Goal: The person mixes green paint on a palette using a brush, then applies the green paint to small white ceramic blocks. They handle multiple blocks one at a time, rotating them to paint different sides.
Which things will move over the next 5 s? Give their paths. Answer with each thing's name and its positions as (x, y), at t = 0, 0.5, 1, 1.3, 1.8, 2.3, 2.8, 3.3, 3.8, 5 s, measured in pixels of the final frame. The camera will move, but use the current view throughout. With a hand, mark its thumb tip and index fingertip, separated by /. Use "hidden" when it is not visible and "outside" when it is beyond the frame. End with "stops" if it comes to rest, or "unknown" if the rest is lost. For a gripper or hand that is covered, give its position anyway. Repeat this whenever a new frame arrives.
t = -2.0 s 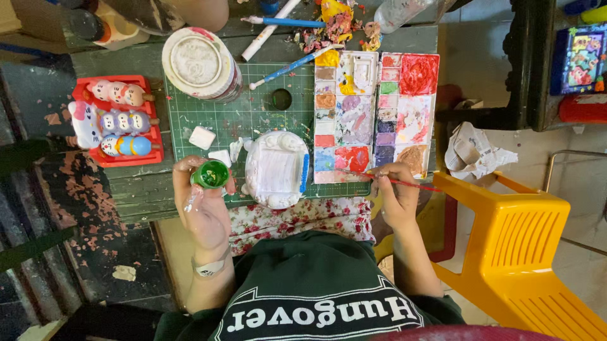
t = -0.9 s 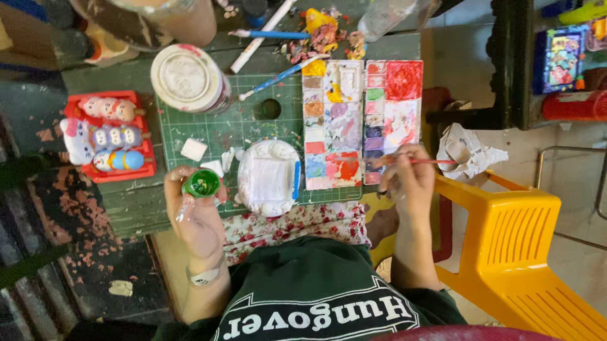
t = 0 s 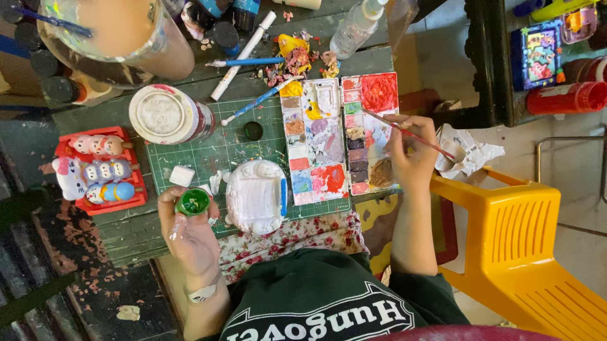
red-handled paintbrush: (406, 133) (403, 133) (403, 132) (412, 127) (420, 115) (414, 114) (419, 114) (420, 113) (413, 102) (416, 111)
right hand: (394, 128)/(405, 125) (394, 128)/(401, 125) (393, 127)/(400, 124) (398, 123)/(404, 121) (405, 111)/(411, 109) (403, 111)/(409, 108) (408, 110)/(414, 107) (408, 108)/(414, 104) (395, 99)/(408, 98) (400, 110)/(405, 106)

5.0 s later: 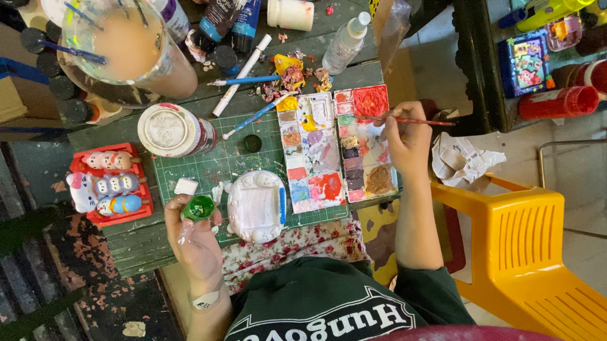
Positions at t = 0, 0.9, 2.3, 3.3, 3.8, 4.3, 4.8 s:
small green paint pot: (198, 208) (200, 208) (200, 208) (196, 213) (190, 221) stops
red-handled paintbrush: (402, 119) (401, 124) (404, 127) (393, 177) (355, 203) (347, 199) (345, 196)
left hand: (188, 218)/(186, 199) (188, 217)/(185, 198) (190, 217)/(187, 198) (183, 224)/(182, 203) (177, 231)/(177, 211) stops
right hand: (387, 119)/(391, 115) (385, 122)/(389, 119) (393, 125)/(397, 121) (384, 172)/(388, 170) (346, 200)/(346, 197) (337, 200)/(333, 196) (335, 196)/(330, 193)

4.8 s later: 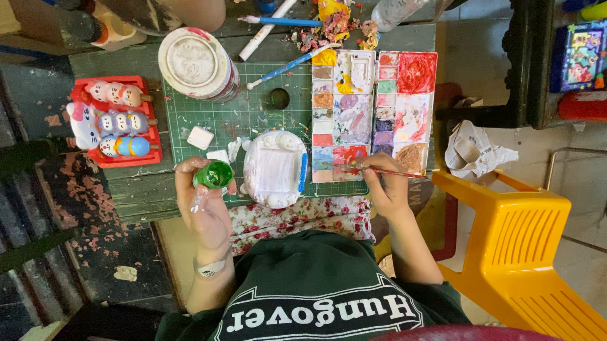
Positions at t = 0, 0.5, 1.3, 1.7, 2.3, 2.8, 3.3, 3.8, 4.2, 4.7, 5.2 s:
small green paint pot: (214, 175) (215, 174) (215, 173) (215, 175) (212, 175) (214, 175) (213, 175) (215, 172) (211, 171) (215, 165) (217, 163)
red-handled paintbrush: (379, 170) (382, 169) (387, 177) (382, 174) (378, 168) (382, 166) (379, 161) (460, 139) (455, 112) (455, 115) (450, 111)
left hand: (200, 185)/(200, 162) (201, 184)/(198, 161) (201, 183)/(200, 161) (201, 185)/(200, 161) (199, 184)/(199, 161) (200, 185)/(198, 161) (199, 185)/(199, 162) (201, 184)/(199, 160) (198, 183)/(195, 159) (203, 176)/(200, 153) (204, 172)/(200, 149)
right hand: (368, 169)/(363, 165) (374, 167)/(370, 163) (379, 172)/(376, 169) (368, 170)/(366, 170) (363, 163)/(358, 163) (369, 163)/(363, 162) (371, 159)/(364, 158) (452, 129)/(450, 128) (444, 105)/(453, 102) stops

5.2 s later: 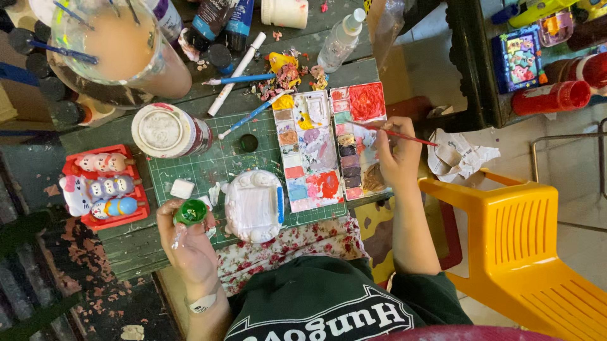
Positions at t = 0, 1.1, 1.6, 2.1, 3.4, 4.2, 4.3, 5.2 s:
small green paint pot: (191, 212) (193, 212) (195, 212) (195, 213) (199, 211) (210, 200) (211, 196) (226, 161)
red-handled paintbrush: (392, 134) (401, 126) (399, 128) (399, 124) (396, 125) (400, 130) (412, 128) (378, 160)
left hand: (180, 222)/(175, 202) (185, 223)/(182, 201) (188, 222)/(183, 200) (188, 221)/(184, 201) (193, 219)/(190, 200) (225, 208)/(193, 197) (227, 204)/(194, 193) (235, 173)/(212, 151)
right hand: (384, 131)/(389, 127) (391, 123)/(396, 120) (390, 124)/(394, 122) (386, 124)/(389, 118) (395, 123)/(393, 121) (402, 128)/(401, 124) (416, 126)/(412, 124) (390, 157)/(386, 154)

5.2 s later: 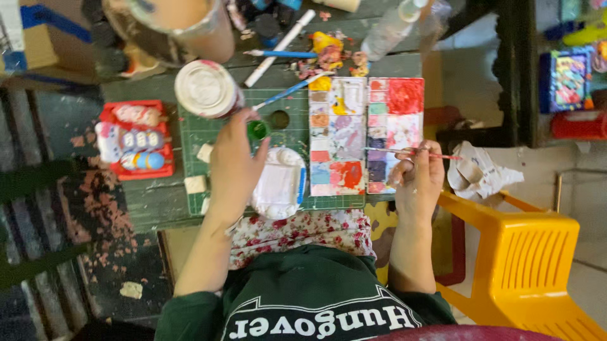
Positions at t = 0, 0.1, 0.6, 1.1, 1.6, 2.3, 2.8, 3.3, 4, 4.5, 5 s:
red-handled paintbrush: (413, 152) (408, 155) (439, 144) (427, 139) (431, 167) (402, 201) (393, 184) (390, 176) (366, 191) (346, 263) outside
small white ceramic block: (226, 172) (226, 172) (226, 172) (226, 172) (226, 172) (226, 172) (226, 172) (226, 172) (226, 186) (267, 231) (290, 271)
left hand: (269, 141)/(252, 114) (268, 139)/(251, 113) (269, 142)/(251, 114) (223, 175)/(198, 157) (206, 237)/(181, 215) (181, 240)/(158, 224) (175, 211)/(153, 190) (198, 201)/(184, 174) (204, 217)/(174, 195) (249, 302)/(232, 273) outside
right hand: (426, 151)/(422, 148) (419, 152)/(416, 149) (439, 142)/(444, 139) (416, 135)/(425, 130) (440, 161)/(434, 167) (403, 192)/(399, 186) (398, 177)/(393, 172) (389, 165)/(384, 162) (357, 185)/(361, 182) (333, 260)/(337, 258) (344, 334)/(351, 326)

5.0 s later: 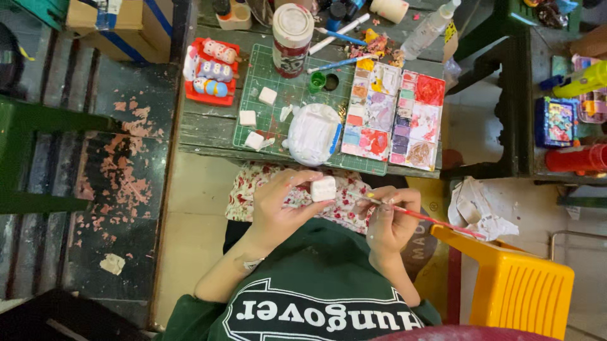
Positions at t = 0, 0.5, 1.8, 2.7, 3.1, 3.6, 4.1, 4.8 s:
red-handled paintbrush: (421, 217) (415, 230) (429, 222) (409, 211) (399, 213) (399, 212) (399, 212) (443, 184)
small white ceramic block: (323, 189) (329, 194) (327, 189) (322, 180) (325, 184) (325, 184) (325, 184) (268, 127)
left hand: (329, 199)/(316, 174) (333, 198)/(323, 177) (333, 195)/(322, 171) (328, 188)/(319, 160) (330, 190)/(323, 164) (330, 190)/(324, 164) (331, 190)/(325, 164) (282, 138)/(274, 110)
right hand: (384, 202)/(389, 200) (375, 210)/(390, 204) (405, 203)/(419, 199) (379, 196)/(390, 191) (368, 199)/(381, 195) (368, 198)/(380, 193) (368, 199)/(380, 194) (409, 162)/(417, 159)

